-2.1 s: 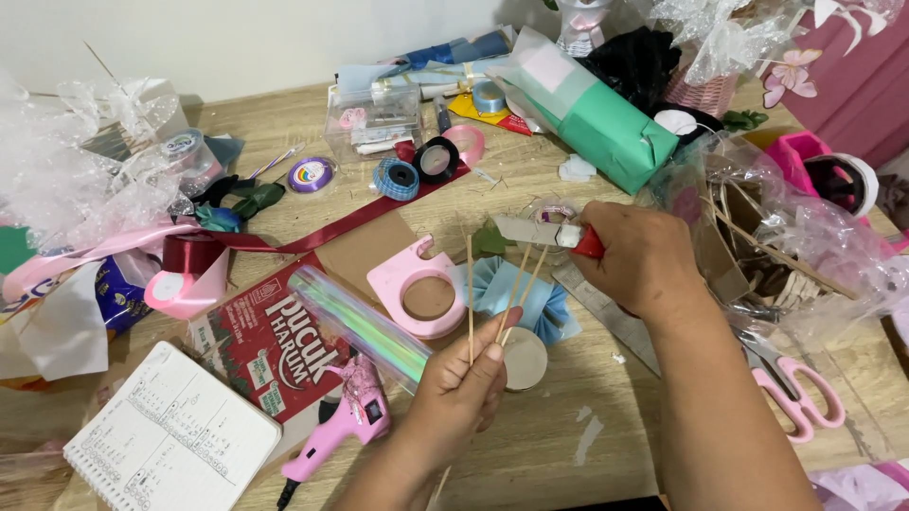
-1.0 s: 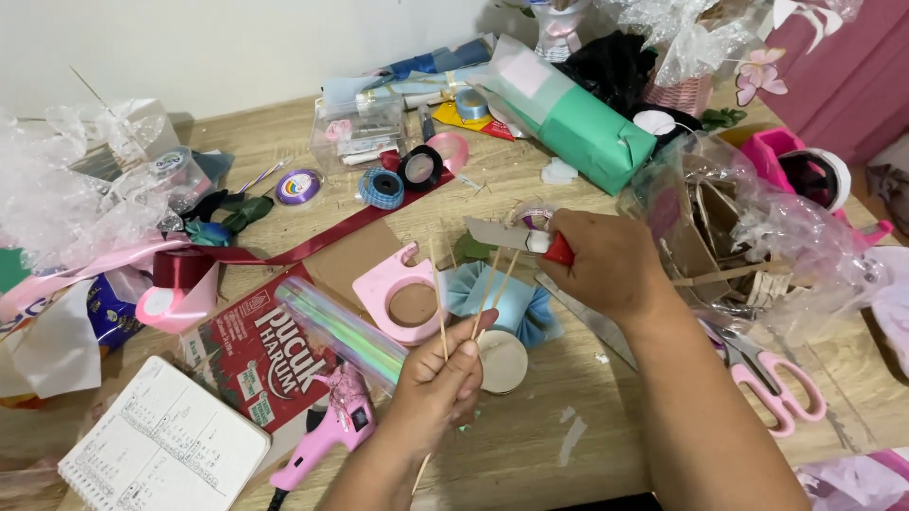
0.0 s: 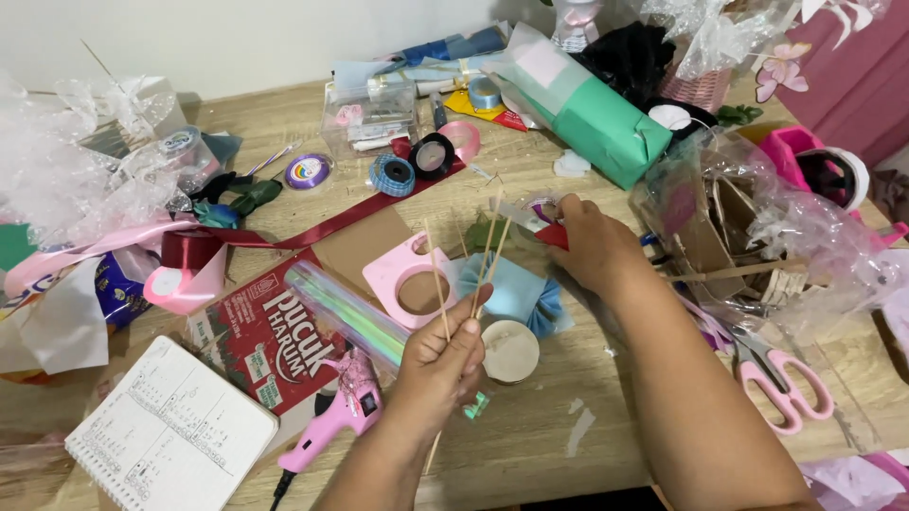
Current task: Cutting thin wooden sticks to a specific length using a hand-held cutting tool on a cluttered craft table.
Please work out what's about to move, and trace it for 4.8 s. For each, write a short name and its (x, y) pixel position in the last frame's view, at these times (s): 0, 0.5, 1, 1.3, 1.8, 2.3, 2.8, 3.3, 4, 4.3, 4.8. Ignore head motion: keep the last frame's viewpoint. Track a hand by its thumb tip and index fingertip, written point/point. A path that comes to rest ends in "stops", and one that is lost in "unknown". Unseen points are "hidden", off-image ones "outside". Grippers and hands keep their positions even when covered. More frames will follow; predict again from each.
bunch of thin wooden sticks: (466, 315) (491, 308) (500, 304) (503, 306) (466, 301) (508, 288) (544, 266) (482, 293) (559, 246) (541, 242) (553, 265)
red utility knife: (551, 234) (585, 292) stops
left hand: (477, 325)/(487, 287) (492, 333)/(501, 296) (498, 338)/(508, 302) (498, 343)/(515, 307) (469, 318)/(474, 273) (486, 326)/(489, 275) (492, 339)/(511, 323) (489, 341)/(519, 332) (492, 335)/(504, 325) (473, 321)/(488, 318) (483, 329)/(503, 326)
right hand: (551, 251)/(564, 222) (548, 225)/(548, 220) (564, 224)/(564, 230) (599, 199)/(598, 207) (534, 233)/(535, 228) (521, 239)/(521, 254) (577, 209)/(567, 214) (482, 312)/(473, 305) (550, 247)/(565, 253) (559, 250)/(551, 243) (581, 256)/(584, 269)

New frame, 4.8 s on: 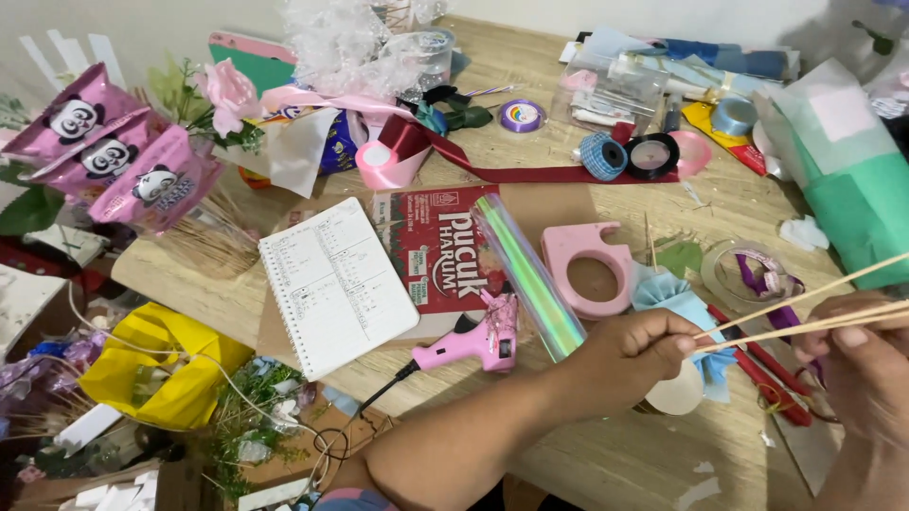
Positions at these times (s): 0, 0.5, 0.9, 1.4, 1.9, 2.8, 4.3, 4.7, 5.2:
bunch of thin wooden sticks: (802, 321) (832, 307) (831, 306) (857, 310) (852, 314) (794, 277) (772, 240) stops
left hand: (688, 343)/(708, 351) (687, 338)/(707, 347) (687, 337)/(695, 349) (687, 344)/(697, 353) (686, 345)/(700, 353) (681, 328)/(696, 337) (679, 333)/(686, 348) (679, 330)/(683, 352) (678, 333)/(679, 354)
right hand: (835, 328)/(821, 342) (834, 320)/(835, 323) (826, 320)/(830, 310) (830, 325)/(834, 315) (832, 325)/(831, 318) (846, 301)/(848, 304) (724, 324)/(718, 327) (731, 324)/(747, 338) (750, 334)/(749, 331)

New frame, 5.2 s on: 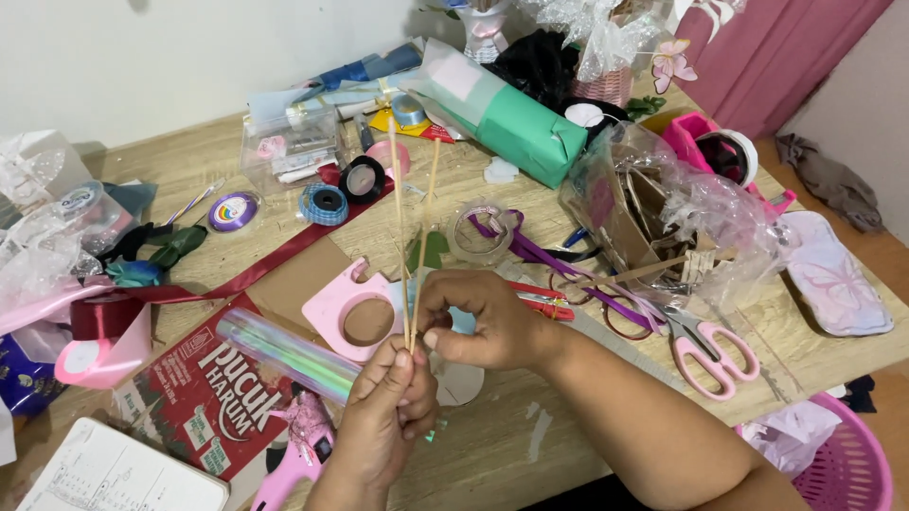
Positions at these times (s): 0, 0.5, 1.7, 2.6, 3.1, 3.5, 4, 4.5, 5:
bunch of thin wooden sticks: (412, 241) (438, 248) (481, 257) (278, 287) (261, 313) (281, 263) (399, 225) (421, 224) (430, 230)
left hand: (408, 354)/(421, 369) (423, 355)/(442, 359) (388, 349)/(401, 317) (350, 327)/(360, 318) (346, 331)/(342, 310) (366, 324)/(370, 317) (421, 339)/(427, 331) (423, 343)/(445, 339) (422, 348)/(445, 346)
right hand: (424, 337)/(425, 333) (439, 286)/(442, 277) (449, 277)/(447, 273) (422, 311)/(414, 260) (367, 383)/(355, 382) (439, 285)/(442, 280) (426, 296)/(418, 294) (430, 315)/(427, 315) (431, 313)/(435, 316)

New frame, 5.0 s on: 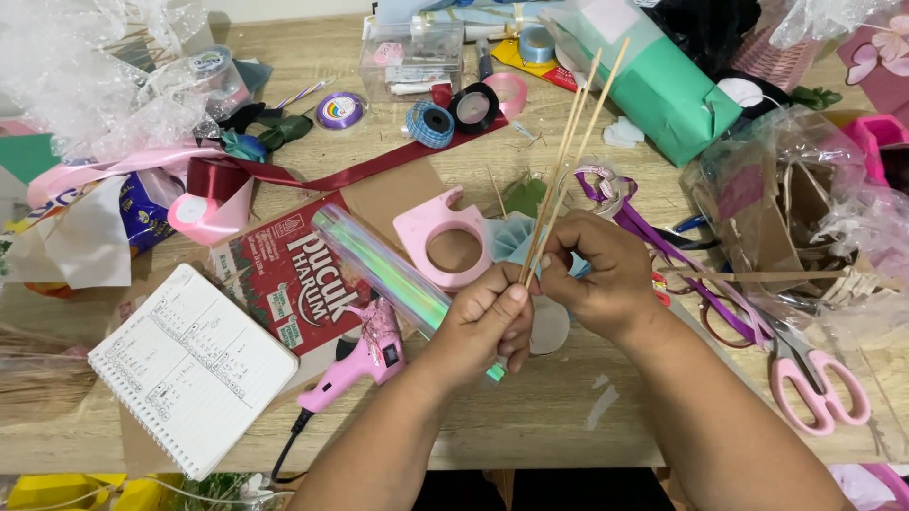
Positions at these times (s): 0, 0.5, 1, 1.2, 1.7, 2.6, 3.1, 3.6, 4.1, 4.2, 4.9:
bunch of thin wooden sticks: (565, 168) (553, 168) (628, 181) (620, 179) (380, 145) (621, 191) (637, 192) (615, 170) (613, 164) (608, 168) (570, 175)
left hand: (520, 286)/(542, 291) (514, 282)/(539, 285) (529, 298)/(549, 285) (520, 293)/(538, 282) (424, 247)/(437, 240) (516, 276)/(531, 270) (513, 269)/(516, 255) (521, 279)/(520, 269) (527, 280)/(529, 272) (526, 280)/(527, 273) (535, 280)/(533, 270)
right hand: (541, 255)/(545, 258) (557, 233)/(552, 241) (603, 216)/(588, 179) (601, 234)/(580, 205) (496, 246)/(496, 218) (566, 250)/(558, 205) (605, 203)/(594, 201) (569, 212)/(562, 201) (575, 200)/(572, 191) (567, 204)/(566, 194) (530, 250)/(530, 235)

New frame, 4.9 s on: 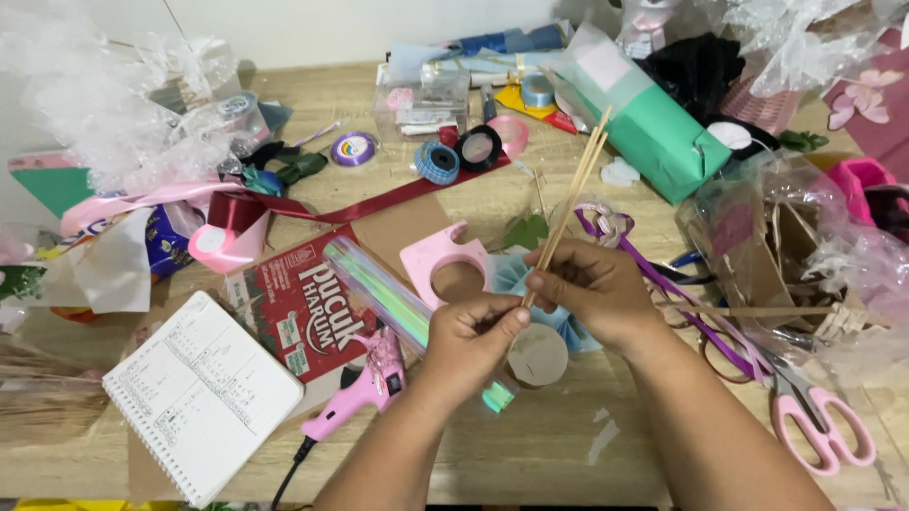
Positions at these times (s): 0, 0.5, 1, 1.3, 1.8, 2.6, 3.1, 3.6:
bunch of thin wooden sticks: (565, 210) (559, 222) (545, 243) (552, 259) (585, 264) (584, 256) (589, 256) (571, 254)
left hand: (533, 308)/(532, 298) (535, 307)/(534, 301) (537, 320)/(537, 307) (541, 328)/(544, 320) (542, 337)/(546, 334) (519, 324)/(542, 327) (524, 324)/(543, 327) (518, 317)/(517, 337)
right hand: (529, 279)/(529, 264) (526, 290)/(524, 271) (526, 291)/(524, 280) (541, 286)/(533, 255) (658, 205)/(640, 189) (657, 205)/(658, 210) (658, 206)/(658, 210) unknown

